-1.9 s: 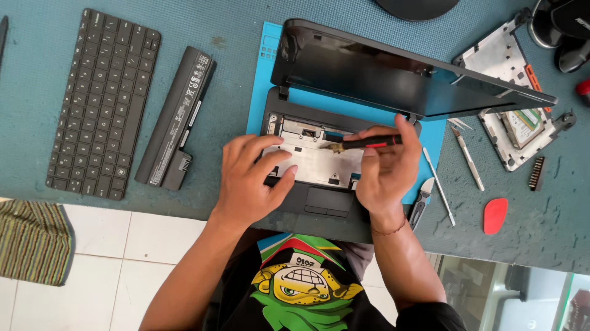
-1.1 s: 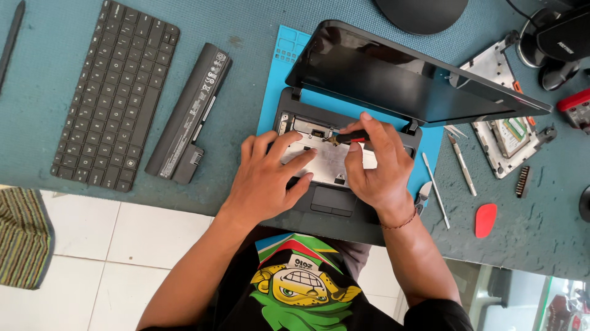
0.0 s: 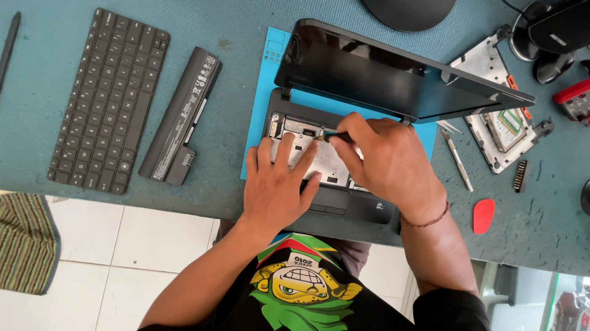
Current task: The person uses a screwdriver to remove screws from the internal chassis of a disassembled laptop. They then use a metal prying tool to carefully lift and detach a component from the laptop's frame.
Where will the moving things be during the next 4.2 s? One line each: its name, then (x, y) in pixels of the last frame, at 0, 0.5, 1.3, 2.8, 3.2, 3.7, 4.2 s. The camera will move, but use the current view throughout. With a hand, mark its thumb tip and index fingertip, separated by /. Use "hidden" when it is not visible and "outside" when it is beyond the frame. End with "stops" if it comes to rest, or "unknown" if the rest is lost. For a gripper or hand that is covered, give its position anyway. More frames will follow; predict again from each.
right hand: (336, 139)/(341, 133) (332, 131)/(354, 133) (334, 143)/(339, 132) (320, 141)/(345, 121) (335, 149)/(334, 127) (331, 134)/(350, 131) (331, 145)/(340, 134)

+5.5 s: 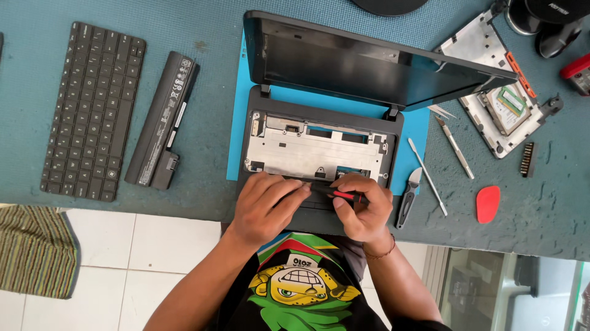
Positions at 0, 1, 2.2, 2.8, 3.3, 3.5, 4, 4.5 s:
black and red screwdriver: (337, 193) (337, 207) (334, 192) (342, 193) (342, 193) (342, 193) (373, 181) (349, 187)
left hand: (307, 188)/(309, 190) (313, 201)/(311, 204) (298, 192)/(306, 193) (294, 184)/(295, 184) (297, 188)/(299, 186) (297, 188)/(299, 186) (301, 191)/(299, 178) (299, 191)/(301, 184)
right hand: (337, 194)/(342, 189) (343, 216)/(346, 211) (342, 196)/(347, 193) (355, 195)/(360, 196) (361, 189)/(361, 194) (360, 188)/(360, 192) (391, 174)/(385, 175) (371, 179)/(368, 180)

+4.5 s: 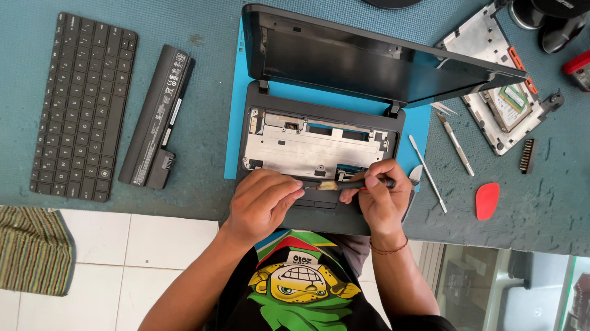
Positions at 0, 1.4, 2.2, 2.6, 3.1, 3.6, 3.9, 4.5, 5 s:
black and red screwdriver: (350, 185) (310, 130) (291, 126) (282, 126) (287, 126) (291, 125) (292, 125) (290, 126) (294, 125)
left hand: (300, 190)/(302, 183) (284, 169)/(278, 138) stops
right hand: (372, 177)/(369, 178) (312, 127)/(319, 123) (286, 122)/(290, 121) (267, 132)/(283, 120) (287, 128)/(302, 126) (280, 119)/(306, 120) (285, 122)/(305, 122) (288, 132)/(290, 112) (287, 123)/(310, 122)

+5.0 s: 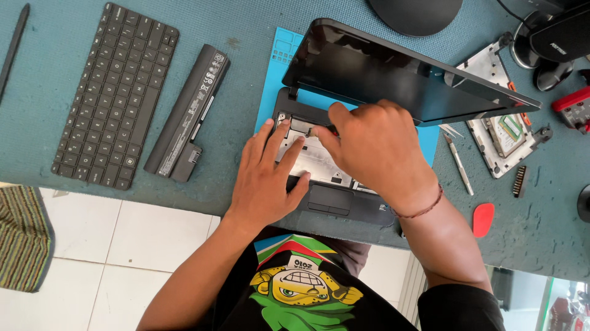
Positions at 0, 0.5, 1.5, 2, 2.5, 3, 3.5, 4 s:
right hand: (322, 128)/(343, 129) (315, 142)/(318, 124) (324, 134)/(337, 122) (320, 131)/(340, 132) (328, 142)/(331, 119) (329, 139)/(332, 131) (324, 132)/(341, 125) (328, 141)/(330, 132)

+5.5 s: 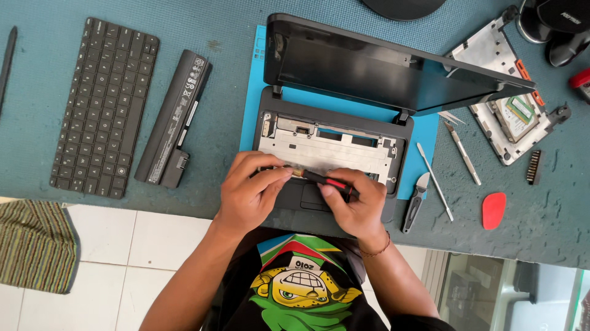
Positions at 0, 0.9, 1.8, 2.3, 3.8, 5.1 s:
black and red screwdriver: (323, 179) (324, 177) (334, 194) (327, 193) (264, 161) (249, 162)
left hand: (286, 170)/(291, 170) (281, 168)/(280, 169) (291, 190)/(281, 193) (292, 197)/(280, 190) (247, 167)/(253, 155) (249, 167)/(251, 158)
right hand: (326, 185)/(331, 175) (330, 185)/(334, 176) (344, 194)/(344, 190) (346, 187)/(341, 188) (259, 161)/(254, 148) (242, 169)/(251, 164)

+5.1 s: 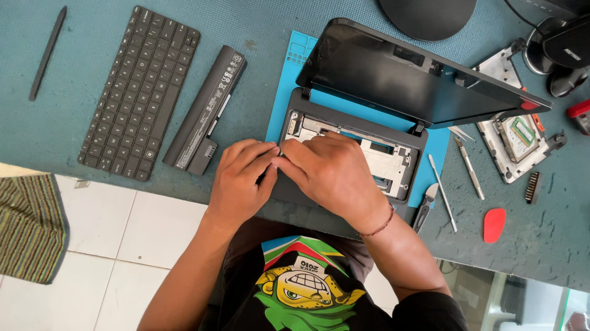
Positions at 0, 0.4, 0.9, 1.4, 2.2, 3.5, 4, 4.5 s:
black and red screwdriver: (284, 154) (295, 158) (357, 167) (363, 179) (384, 158) (328, 129) stops
open black laptop without keyboard: (360, 127) (360, 127) (360, 127) (368, 120) (383, 103) (386, 97) stops
left hand: (275, 162)/(278, 153) (276, 158)/(278, 153) (277, 155)/(279, 153) (286, 148)/(288, 146) (303, 146)/(304, 131) stops
right hand: (278, 160)/(286, 156) (291, 162)/(289, 141) (372, 171)/(378, 168) (369, 186)/(379, 186) (397, 163)/(403, 164) (323, 124)/(329, 119) (323, 135)/(317, 104) (326, 134)/(323, 109)

